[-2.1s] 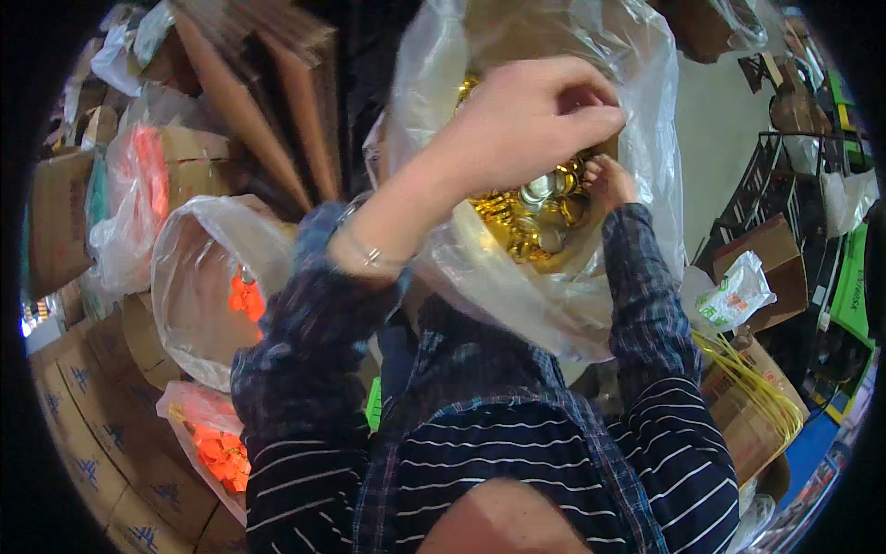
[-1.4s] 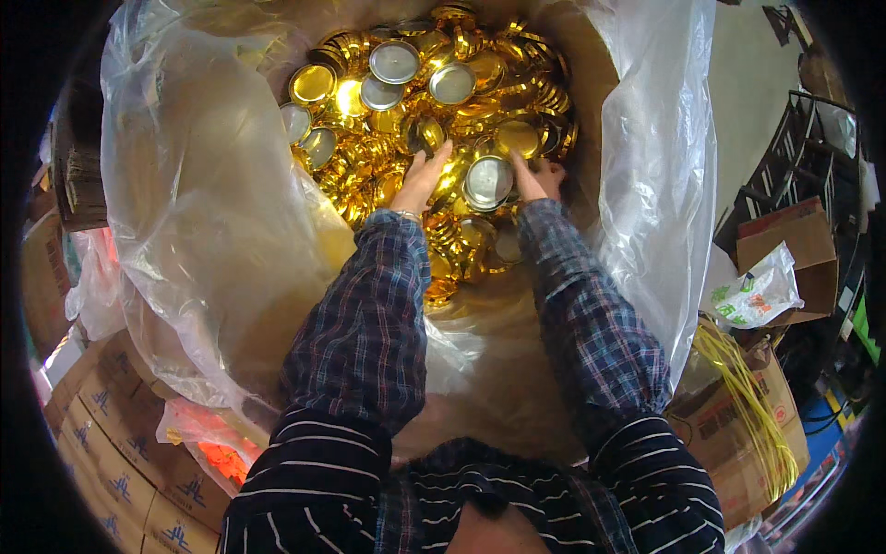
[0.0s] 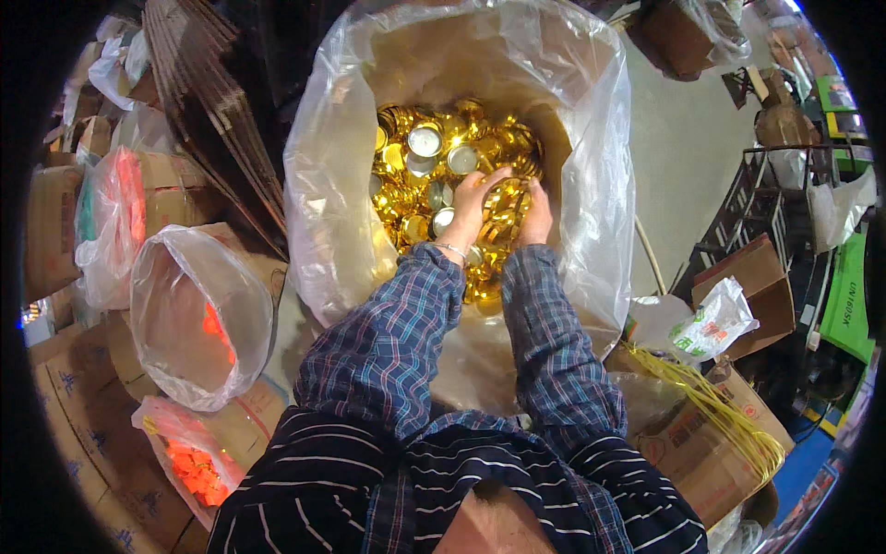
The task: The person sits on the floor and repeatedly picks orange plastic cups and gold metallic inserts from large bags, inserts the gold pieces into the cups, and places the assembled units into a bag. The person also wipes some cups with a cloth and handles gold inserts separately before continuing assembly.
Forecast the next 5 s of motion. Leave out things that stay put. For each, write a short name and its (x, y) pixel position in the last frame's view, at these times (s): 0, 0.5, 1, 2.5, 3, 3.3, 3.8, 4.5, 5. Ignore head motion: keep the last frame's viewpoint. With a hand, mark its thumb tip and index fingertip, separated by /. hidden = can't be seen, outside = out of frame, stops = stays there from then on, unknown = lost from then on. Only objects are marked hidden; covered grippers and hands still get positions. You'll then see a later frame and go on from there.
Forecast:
handful of gold metal lids: (504, 208) (259, 177) (171, 355) hidden hidden hidden hidden hidden hidden
handful of gold metal lids: hidden hidden hidden (452, 281) (447, 278) (449, 279) (458, 264) (519, 177) (583, 113)
left hand: (503, 170)/(499, 177) (221, 136)/(248, 120) (159, 379)/(171, 369) (443, 237)/(429, 245) (451, 241)/(441, 250) (444, 240)/(435, 249) (452, 230)/(442, 247) (509, 152)/(497, 161) (525, 47)/(516, 72)
right hand: (532, 182)/(522, 177) (234, 130)/(251, 98) (147, 344)/(155, 334) (485, 255)/(490, 275) (462, 256)/(479, 269) (468, 249)/(462, 258) (477, 237)/(481, 254) (544, 168)/(533, 163) (618, 97)/(565, 59)

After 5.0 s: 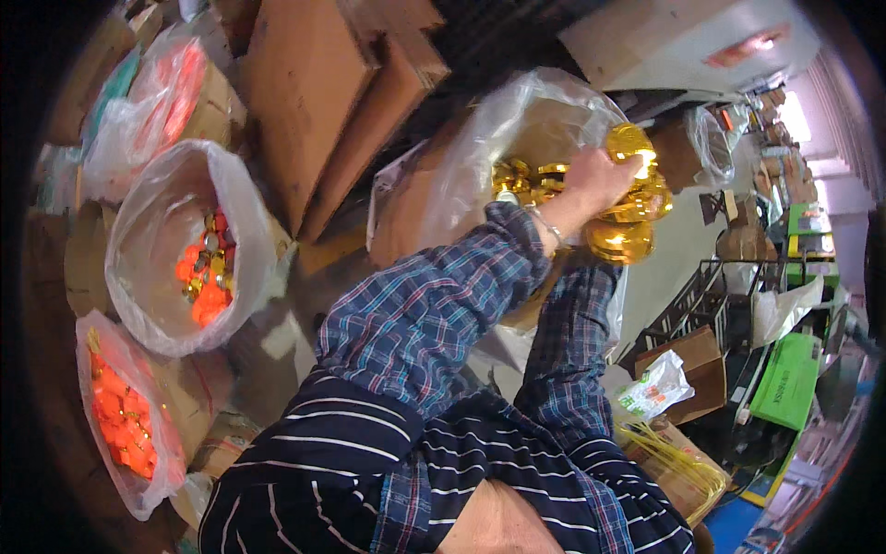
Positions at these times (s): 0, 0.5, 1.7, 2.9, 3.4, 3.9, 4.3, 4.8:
handful of gold metal lids: (630, 197) (253, 82) (198, 265) hidden hidden hidden hidden hidden
round plastic-lined bin: (191, 247) (191, 247) (191, 247) (191, 247) (191, 247) (215, 286) (216, 289) (191, 287)
gold metal lid: hidden hidden (277, 283) (308, 288) (251, 284) hidden hidden hidden
gold metal lid: hidden hidden (337, 276) (328, 281) (255, 332) hidden hidden hidden
gold metal lid: hidden hidden hidden hidden hidden (375, 373) (372, 376) (329, 281)
left hand: (638, 155)/(615, 162) (160, 112)/(184, 104) (295, 471)/(294, 474) (309, 289)/(308, 276) (240, 315)/(243, 299) (215, 332)/(207, 319) (212, 336)/(207, 328) (235, 352)/(234, 345)
right hand: (667, 193)/(644, 166) (205, 88)/(228, 86) (396, 411)/(405, 410) (365, 265)/(367, 261) (323, 289)/(314, 279) (375, 364)/(381, 358) (371, 377)/(380, 366) (328, 285)/(329, 274)

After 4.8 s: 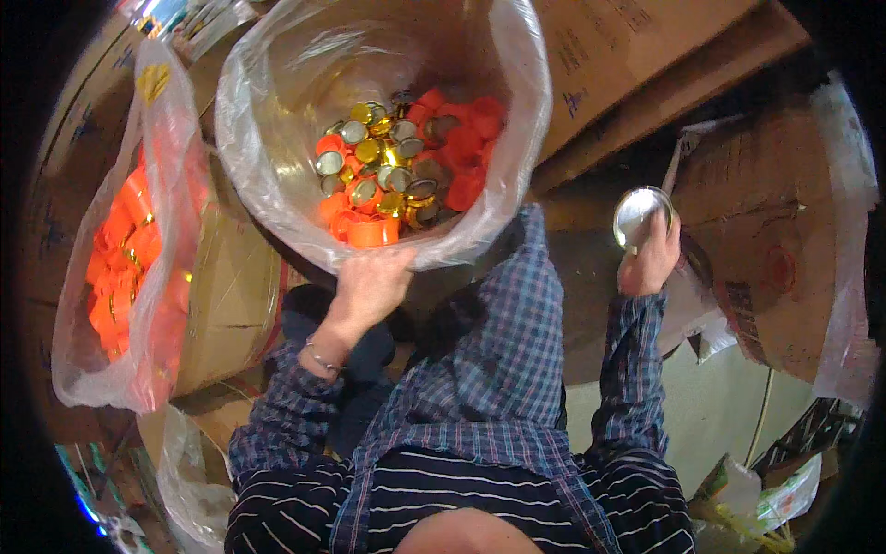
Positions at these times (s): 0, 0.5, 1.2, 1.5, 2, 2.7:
round plastic-lined bin: (383, 125) (426, 160) (424, 144) (423, 148) (437, 157) (437, 157)
orange plastic cup: hidden (374, 219) (374, 219) (374, 219) (396, 202) (328, 166)
orange plastic cup: hidden (352, 249) (352, 249) (352, 249) (423, 177) (431, 172)
left hand: (403, 269)/(408, 254) (452, 342)/(458, 323) (417, 290)/(421, 279) (432, 303)/(434, 291) (419, 230)/(418, 224) (332, 180)/(320, 165)
right hand: (641, 223)/(639, 210) (588, 153)/(597, 160) (575, 172)/(586, 164) (486, 174)/(488, 161) (445, 182)/(451, 177) (456, 209)/(462, 203)

